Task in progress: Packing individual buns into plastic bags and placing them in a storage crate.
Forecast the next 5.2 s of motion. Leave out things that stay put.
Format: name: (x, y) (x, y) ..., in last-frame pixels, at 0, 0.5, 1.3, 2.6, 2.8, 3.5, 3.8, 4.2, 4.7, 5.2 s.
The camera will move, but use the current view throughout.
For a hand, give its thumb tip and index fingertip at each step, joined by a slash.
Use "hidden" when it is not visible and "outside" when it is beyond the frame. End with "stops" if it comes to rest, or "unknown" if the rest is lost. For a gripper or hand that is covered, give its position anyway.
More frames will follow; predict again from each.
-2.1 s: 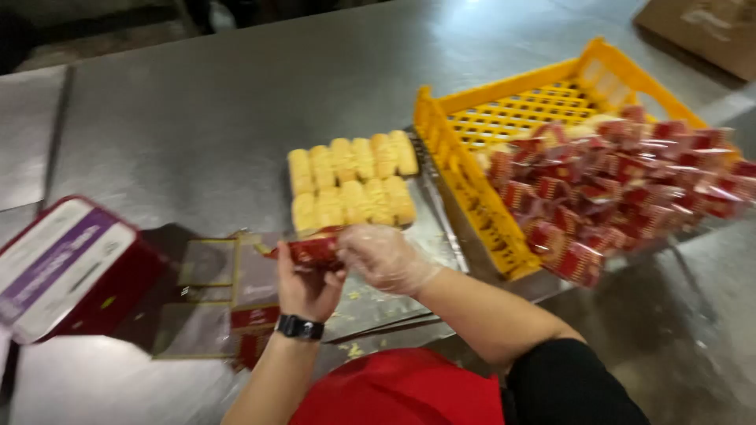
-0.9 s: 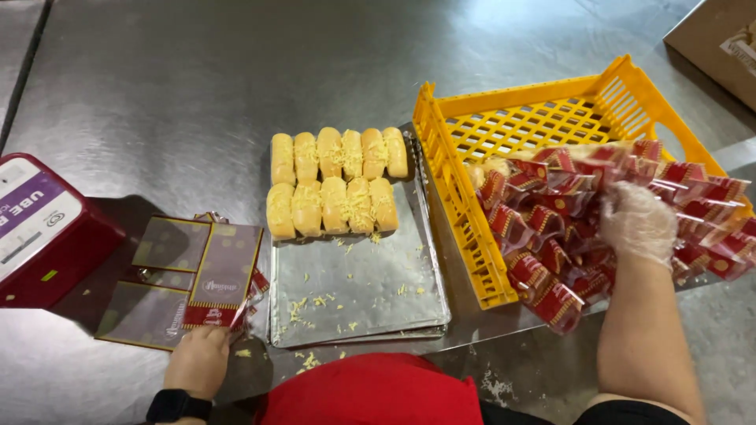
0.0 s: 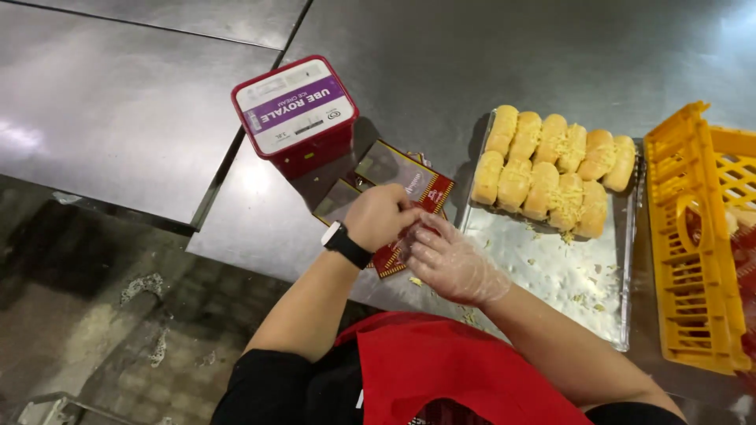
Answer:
red and clear plastic bag: (396, 236) (391, 235) (432, 214) (448, 213) (450, 210) (451, 208) (444, 204) (432, 192) (425, 189) (424, 184)
cheese-topped bun: (593, 209) (593, 209) (593, 209) (593, 209) (593, 209) (593, 209) (593, 209) (596, 202) (593, 200) (608, 210)
left hand: (421, 210)/(406, 206) (436, 224)/(436, 215) (405, 194)/(386, 203) (413, 199)/(392, 169) (422, 188)/(405, 162) (421, 191)/(411, 176) (409, 189)/(405, 178) (386, 183)/(391, 175) (378, 182)/(381, 175) (378, 176)/(376, 170)
right hand: (422, 263)/(413, 255) (432, 267)/(419, 253) (459, 270)/(453, 244) (483, 257)/(472, 239) (468, 266)/(464, 232) (474, 266)/(475, 226) (575, 229)/(612, 187) (590, 224)/(605, 189) (582, 226)/(589, 187) (620, 220)/(624, 207)

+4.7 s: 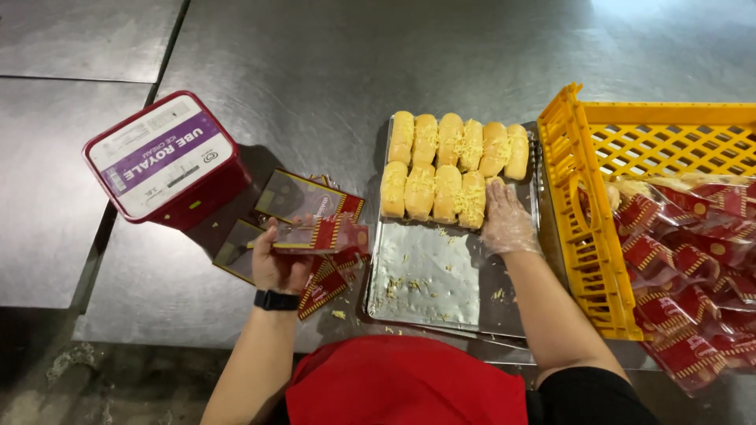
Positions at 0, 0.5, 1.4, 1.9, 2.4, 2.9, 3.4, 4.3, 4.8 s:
red and clear plastic bag: (313, 236) (317, 226) (316, 250) (303, 240) (313, 239) (320, 246) (320, 249) (318, 256) (339, 260)
cheese-topped bun: (496, 195) (508, 206) (402, 291) (400, 273) (429, 264) hidden hidden (414, 311) (414, 311)
left hand: (272, 231)/(274, 222) (270, 224)/(268, 218) (273, 234)/(262, 211) (265, 232)/(250, 216) (262, 233)/(256, 224) (285, 229)/(271, 215) (280, 232)/(267, 222) (286, 240)/(268, 227) (298, 235)/(283, 218)
right hand: (492, 221)/(491, 183) (519, 215)/(522, 200) (439, 282)/(425, 266) (436, 286)/(425, 265) (447, 283)/(439, 258) (382, 272)/(382, 268) (376, 280)/(388, 264) (365, 293)/(352, 269) (344, 341)/(323, 290)

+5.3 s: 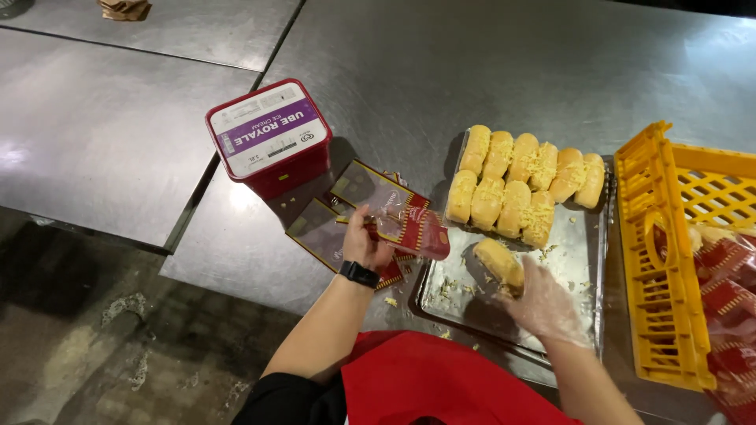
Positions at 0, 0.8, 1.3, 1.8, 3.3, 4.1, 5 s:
red and clear plastic bag: (402, 229) (413, 227) (430, 224) (446, 211) outside hidden hidden
cheese-topped bun: (501, 264) (475, 257) (478, 252) (487, 237) hidden hidden hidden
red and clear plastic bag: (324, 236) (324, 236) (324, 236) (324, 236) (324, 236) (356, 223) (286, 254)
left hand: (365, 206)/(377, 201) (377, 203)/(365, 192) (398, 199)/(380, 174) (450, 204)/(468, 199) (399, 252)/(391, 232) (373, 257)/(372, 259) (369, 253)/(366, 248)
right hand: (491, 299)/(522, 259) (475, 282)/(488, 257) (483, 275)/(492, 250) (498, 270)/(514, 260) outside (652, 246)/(655, 232) (384, 249)/(377, 224)

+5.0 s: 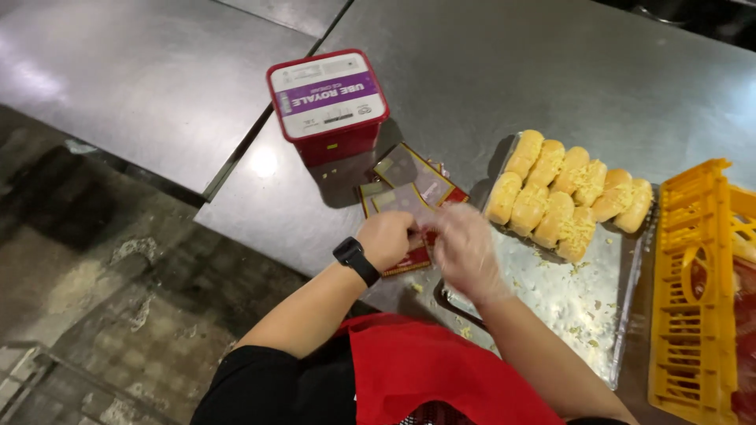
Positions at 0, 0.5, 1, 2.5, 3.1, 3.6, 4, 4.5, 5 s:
red and clear plastic bag: (404, 215) (426, 195) (464, 199) (479, 226) (461, 210) (455, 214) (441, 206) (438, 201) (450, 197)
left hand: (417, 237)/(413, 232) (475, 241)/(477, 232) (481, 246)/(476, 234) (452, 198)/(441, 173) (438, 186)/(433, 179) (423, 185)/(446, 183) (412, 178)/(432, 176) (403, 176)/(426, 173) (413, 173)/(434, 170)
right hand: (439, 236)/(439, 210) (456, 265)/(451, 240) (456, 265)/(472, 227) (495, 269)/(494, 234) (538, 248)/(552, 220) (573, 239)/(592, 211) (567, 238)/(587, 207) (559, 247)/(580, 214) (601, 259)/(608, 232)

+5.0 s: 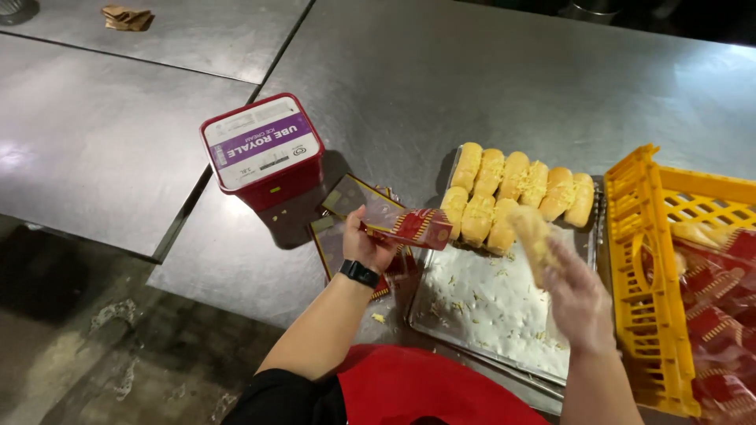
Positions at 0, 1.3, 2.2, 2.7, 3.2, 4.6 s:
red and clear plastic bag: (402, 224) (447, 249) outside hidden hidden hidden
cheese-topped bun: (535, 242) (442, 242) hidden hidden hidden hidden
red and clear plastic bag: (360, 201) (360, 201) (360, 201) (360, 201) (360, 201) (361, 239)
left hand: (362, 207)/(382, 200) (433, 223)/(454, 226) (353, 294)/(350, 283) (376, 282)/(366, 282) (365, 292)/(357, 280) (352, 258)/(349, 258)
right hand: (548, 270)/(552, 241) (453, 275)/(452, 258) outside unknown

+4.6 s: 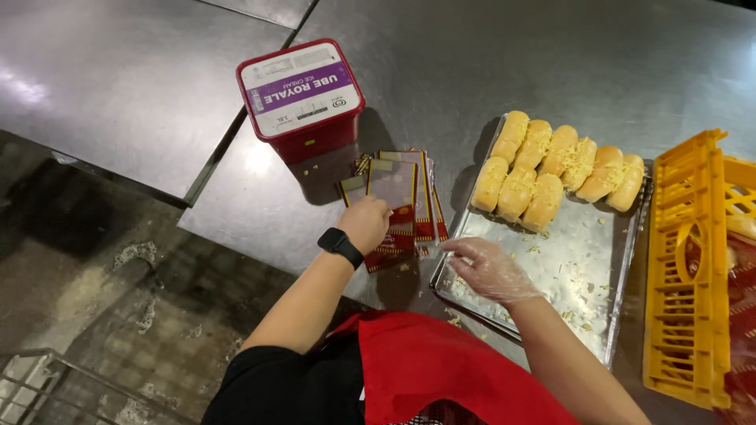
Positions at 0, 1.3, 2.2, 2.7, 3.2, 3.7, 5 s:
red and clear plastic bag: (393, 198) (489, 200) (468, 215) (458, 207) (466, 214) (461, 210) (462, 218)
left hand: (389, 214)/(385, 214) (474, 212)/(450, 184) (418, 159)/(415, 163) (442, 180)/(441, 170) (424, 177)/(428, 180) (433, 180)/(426, 177) (441, 176)/(440, 183)
right hand: (447, 259)/(442, 249) (484, 249)/(478, 216) (482, 255)/(484, 225) (464, 264)/(472, 220) (484, 254)/(480, 227) (474, 257)/(476, 224) (457, 265)/(465, 219)

